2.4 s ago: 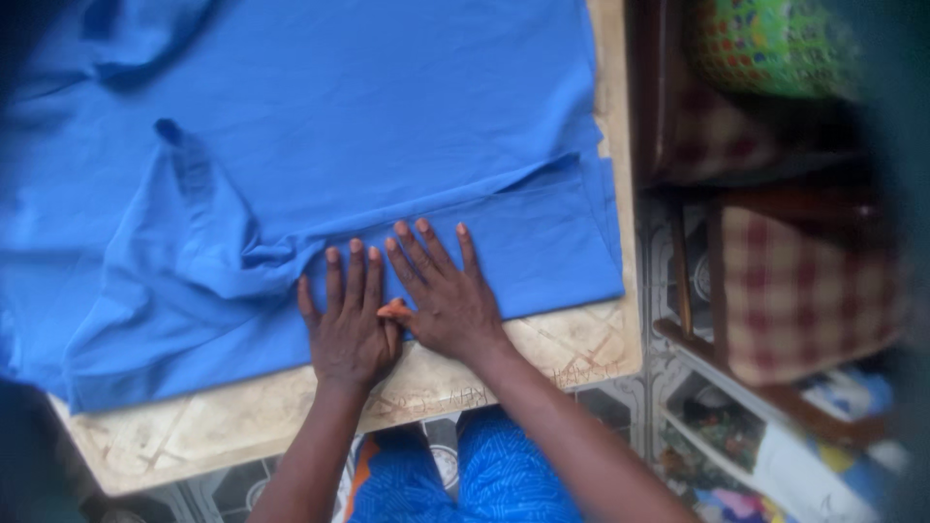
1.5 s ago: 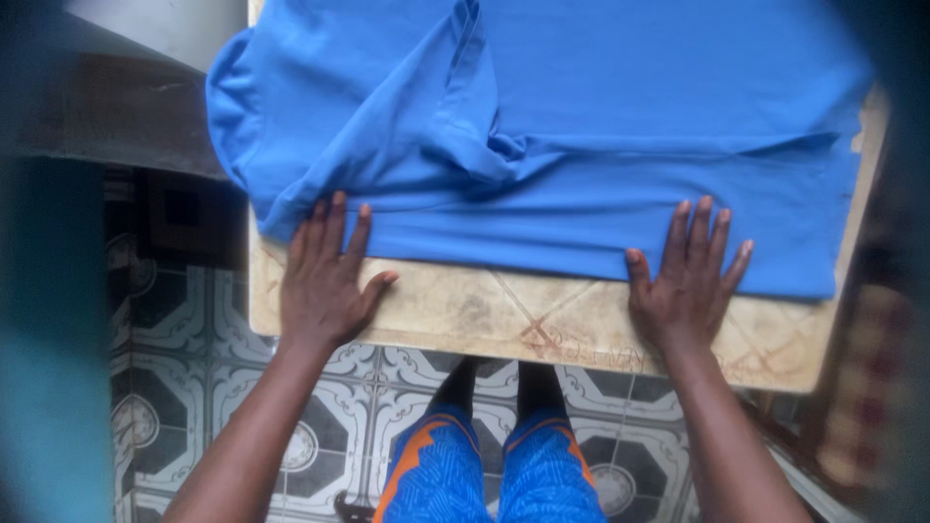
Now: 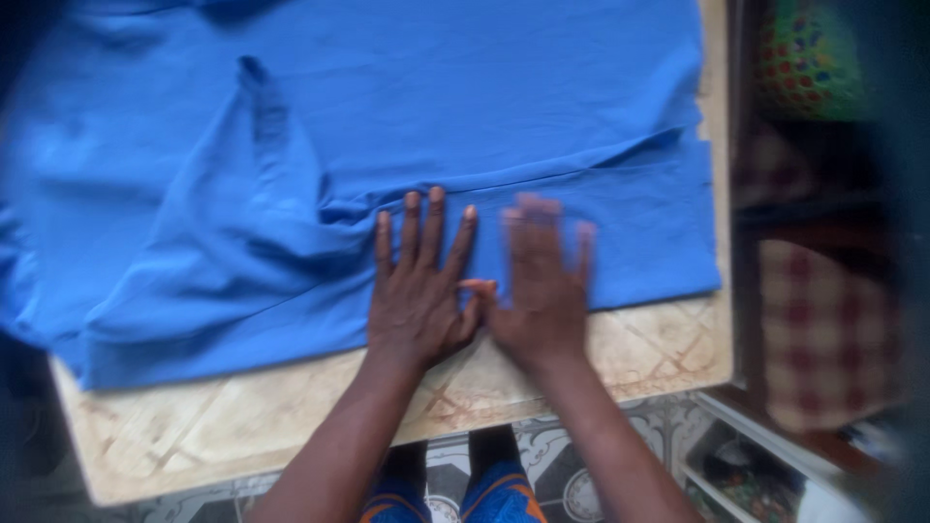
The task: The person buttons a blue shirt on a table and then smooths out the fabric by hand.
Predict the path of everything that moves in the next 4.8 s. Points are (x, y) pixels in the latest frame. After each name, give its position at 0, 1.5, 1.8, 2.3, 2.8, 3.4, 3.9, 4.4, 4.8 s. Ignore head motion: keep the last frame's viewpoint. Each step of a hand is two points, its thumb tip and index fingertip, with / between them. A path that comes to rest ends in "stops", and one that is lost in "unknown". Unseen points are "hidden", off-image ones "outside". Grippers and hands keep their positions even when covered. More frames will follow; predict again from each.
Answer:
blue shirt: (385, 145) (364, 132) (349, 129) (318, 110) (314, 103) (294, 156) (302, 156) (345, 132) (345, 132)
left hand: (481, 283)/(467, 209) (274, 280)/(198, 248) (277, 282)/(194, 242) (279, 281)/(194, 239) (283, 283)/(196, 241) (278, 285)/(194, 249) (278, 280)/(191, 246) (277, 281)/(172, 249) (281, 285)/(175, 247)
right hand: (470, 285)/(513, 213) (347, 246)/(343, 228) (250, 204)/(260, 197) (310, 122)/(324, 106) (278, 121)/(301, 117) (173, 31)/(171, 21) (196, 66)/(180, 52) (334, 110)/(356, 19) (511, 267)/(560, 198)

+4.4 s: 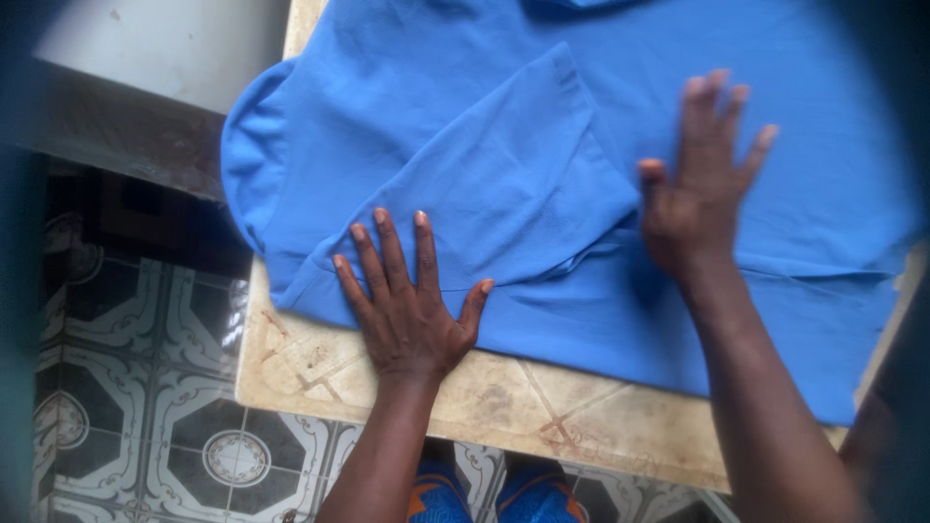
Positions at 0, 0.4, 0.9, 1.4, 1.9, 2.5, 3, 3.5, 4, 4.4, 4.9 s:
blue shirt: (589, 153) (589, 153) (589, 153) (589, 153) (544, 207) (564, 237) (561, 247) (549, 256) (565, 273) (583, 252) (625, 152)
left hand: (487, 278)/(418, 216) (487, 283)/(420, 216) (478, 290)/(403, 224) (432, 314)/(362, 243) (228, 360)/(206, 363) (206, 392)/(213, 344) (225, 363)/(224, 352) (227, 373)/(206, 365) (373, 426)/(373, 404) (316, 362)/(319, 344) (325, 292)/(338, 277)
right hand: (641, 156)/(698, 83) (690, 343)/(759, 299) (703, 358)/(778, 313) (680, 375)/(748, 327) (717, 464)/(747, 438) (698, 471)/(727, 434) (687, 474)/(727, 436) (685, 498)/(720, 445) (681, 486)/(696, 453) (682, 421)/(689, 400) (511, 114)/(526, 70)

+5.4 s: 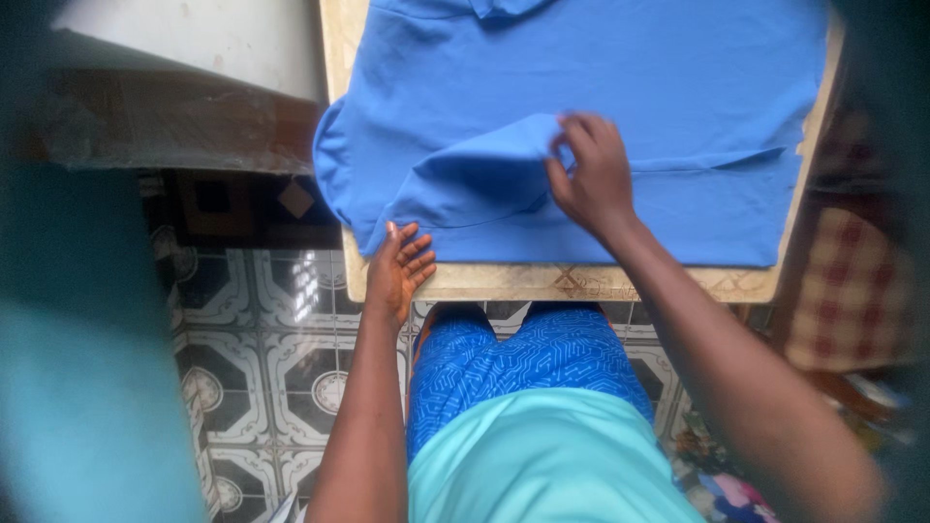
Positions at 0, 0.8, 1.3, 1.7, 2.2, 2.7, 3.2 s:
blue shirt: (574, 102) (569, 130) (572, 126) (572, 117) (576, 120) (570, 128) (560, 124)
left hand: (390, 225)/(415, 225) (387, 230)/(412, 234) (409, 249)/(408, 252) (428, 197)/(418, 197) (424, 199)/(413, 199) (428, 264)/(418, 261) (468, 226)/(460, 236)
right hand: (552, 156)/(559, 143) (585, 222)/(597, 225) (599, 198)/(608, 195) (584, 154)/(595, 146) (594, 166)/(597, 150) (568, 263)/(572, 262) (588, 191)/(600, 177)

